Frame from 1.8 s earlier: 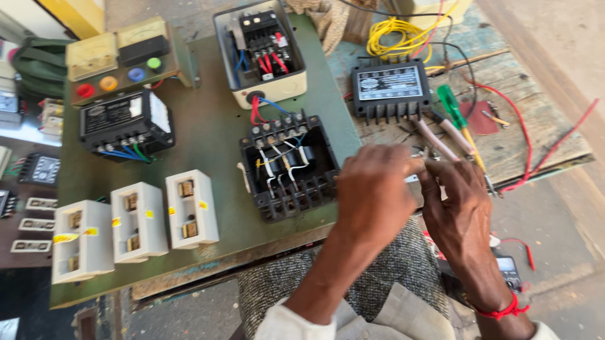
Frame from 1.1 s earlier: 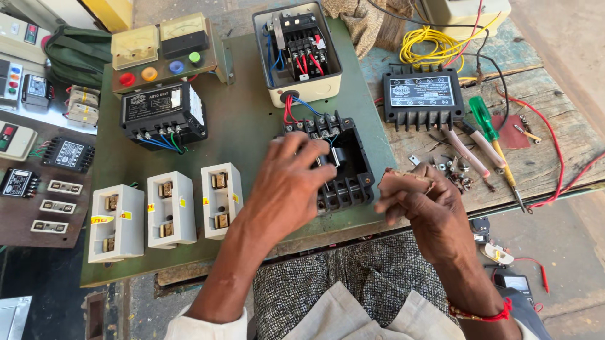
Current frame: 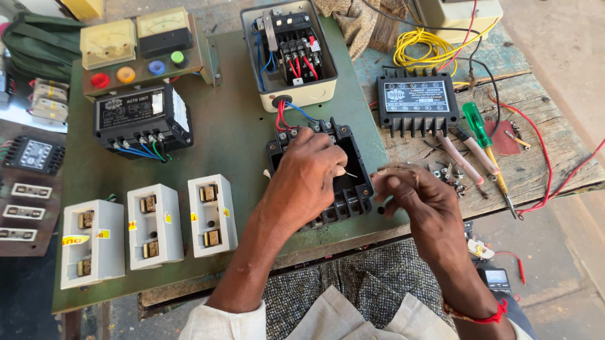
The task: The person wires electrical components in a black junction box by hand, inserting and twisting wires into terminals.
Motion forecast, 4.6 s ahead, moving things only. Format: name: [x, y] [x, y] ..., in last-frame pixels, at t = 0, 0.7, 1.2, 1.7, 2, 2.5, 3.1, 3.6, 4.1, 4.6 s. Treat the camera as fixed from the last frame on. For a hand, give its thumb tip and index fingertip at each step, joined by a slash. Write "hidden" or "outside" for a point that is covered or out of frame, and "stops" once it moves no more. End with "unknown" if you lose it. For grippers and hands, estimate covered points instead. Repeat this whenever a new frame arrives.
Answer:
reddish-brown sandpaper piece: [393, 177] [351, 185] [347, 190] [393, 169] [383, 182] [382, 178] [355, 178] [349, 175] [353, 177] [357, 187]
white sleeved wire lead: [342, 171] [319, 172] [317, 176] [317, 175] [314, 181] [314, 181] [311, 179] stops
left hand: [329, 170]/[341, 167] [327, 175]/[332, 168] [327, 179]/[330, 168] [322, 176]/[332, 169] [328, 182]/[331, 180] [326, 178]/[329, 179] [333, 170]/[328, 169] [331, 170]/[326, 169] [331, 174]/[327, 172] [333, 176]/[328, 173]
right hand: [393, 182]/[379, 177] [355, 193]/[345, 171] [374, 204]/[344, 176] [404, 179]/[397, 170] [388, 176]/[381, 176] [386, 175]/[375, 175] [359, 179]/[348, 167] [358, 172]/[344, 168] [362, 173]/[352, 177] [362, 182]/[351, 175]

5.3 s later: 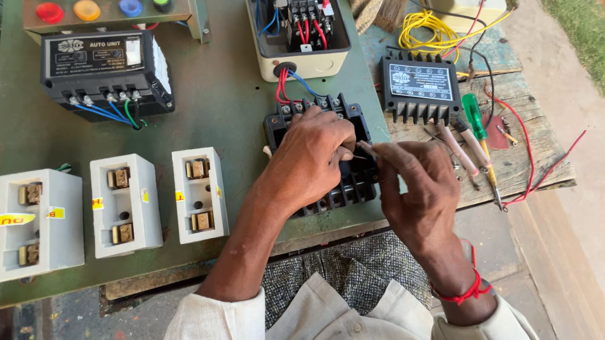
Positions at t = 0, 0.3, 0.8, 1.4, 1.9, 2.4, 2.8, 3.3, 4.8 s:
reddish-brown sandpaper piece: [367, 149] [361, 159] [358, 154] [365, 153] [363, 154] [368, 155] [361, 152] [354, 153] [359, 155]
right hand: [382, 159]/[381, 142] [378, 178]/[366, 153] [380, 174]/[358, 152] [393, 175]/[366, 152] [387, 178]/[356, 157] [391, 169]/[371, 155] [373, 169]/[363, 152] [366, 173]/[353, 159] [372, 175]/[357, 164]

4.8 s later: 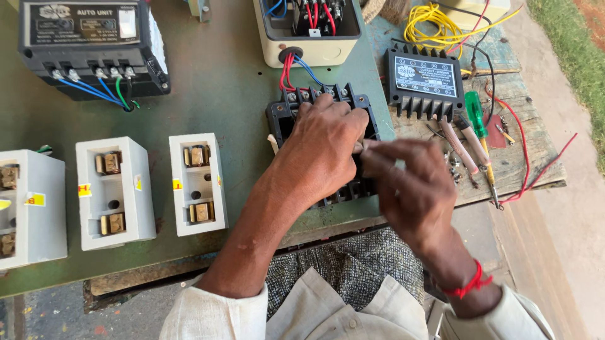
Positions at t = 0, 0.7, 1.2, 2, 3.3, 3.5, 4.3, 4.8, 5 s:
reddish-brown sandpaper piece: [369, 145] [368, 142] [369, 143] [369, 140] [379, 154] [376, 162] stops
right hand: [380, 167]/[367, 155] [377, 170]/[364, 154] [380, 161]/[368, 146] [377, 166]/[366, 151] [387, 135]/[377, 133] [385, 146]/[376, 141] [382, 145]/[376, 146] [386, 145]/[380, 144] [387, 140]/[380, 140]

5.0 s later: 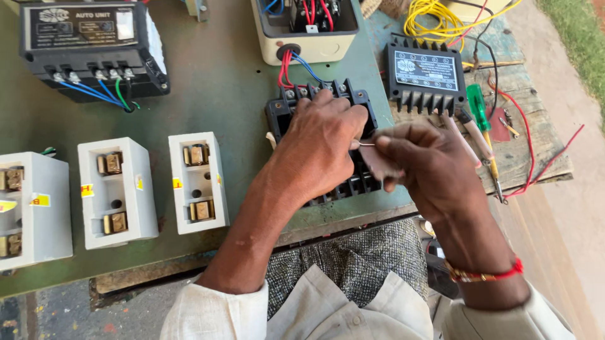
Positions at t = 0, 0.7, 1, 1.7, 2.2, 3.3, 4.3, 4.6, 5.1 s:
reddish-brown sandpaper piece: [379, 159] [398, 137] [413, 136] [381, 135] [381, 138] [376, 147] [371, 154] [377, 149] [368, 154]
right hand: [386, 138]/[379, 139] [410, 122]/[396, 121] [410, 133]/[412, 124] [379, 158]/[363, 148] [374, 150]/[397, 114] [376, 142]/[375, 133] [376, 156]/[376, 143] [372, 148]/[380, 138] [376, 155]/[374, 144]

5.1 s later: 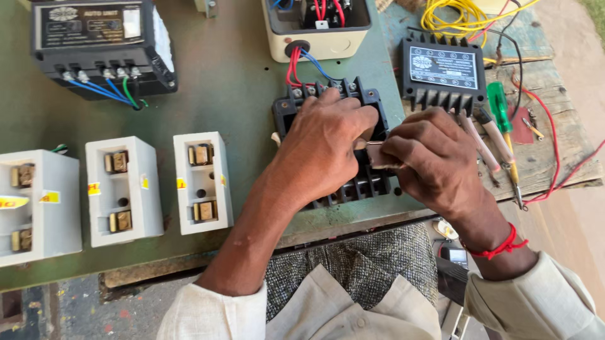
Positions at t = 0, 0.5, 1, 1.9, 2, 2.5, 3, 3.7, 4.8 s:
reddish-brown sandpaper piece: [383, 156] [413, 128] [394, 140] [393, 147] [385, 153] [393, 153] [443, 158] [443, 173] [380, 168]
white sleeved wire lead: hidden hidden hidden hidden hidden hidden [334, 163] hidden [350, 152]
left hand: [351, 141]/[358, 137] [349, 141]/[356, 144] [353, 145]/[355, 142] [351, 146]/[355, 145] [349, 146]/[355, 144] [350, 144]/[357, 140] [338, 118]/[346, 110] [314, 163]/[334, 159] [336, 151]/[350, 144]
right hand: [392, 156]/[389, 145] [402, 131]/[411, 120] [394, 143]/[386, 138] [395, 147]/[388, 141] [386, 151]/[377, 148] [402, 150]/[397, 146] [445, 161]/[438, 154] [447, 174]/[434, 174] [383, 162]/[389, 134]

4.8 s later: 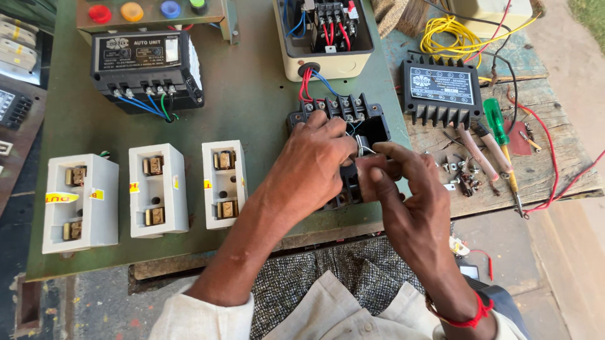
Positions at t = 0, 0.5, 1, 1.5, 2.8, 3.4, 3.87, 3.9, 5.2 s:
reddish-brown sandpaper piece: [373, 176] [356, 178] [353, 177] [358, 173] [359, 178] [362, 167] [364, 168] [364, 171] [405, 164]
right hand: [375, 170]/[380, 145] [361, 162]/[374, 165] [357, 163]/[370, 168] [365, 151]/[380, 159] [362, 157]/[374, 163] [369, 149]/[379, 156] [369, 151]/[382, 155] [369, 151]/[382, 156] [408, 173]/[404, 151]

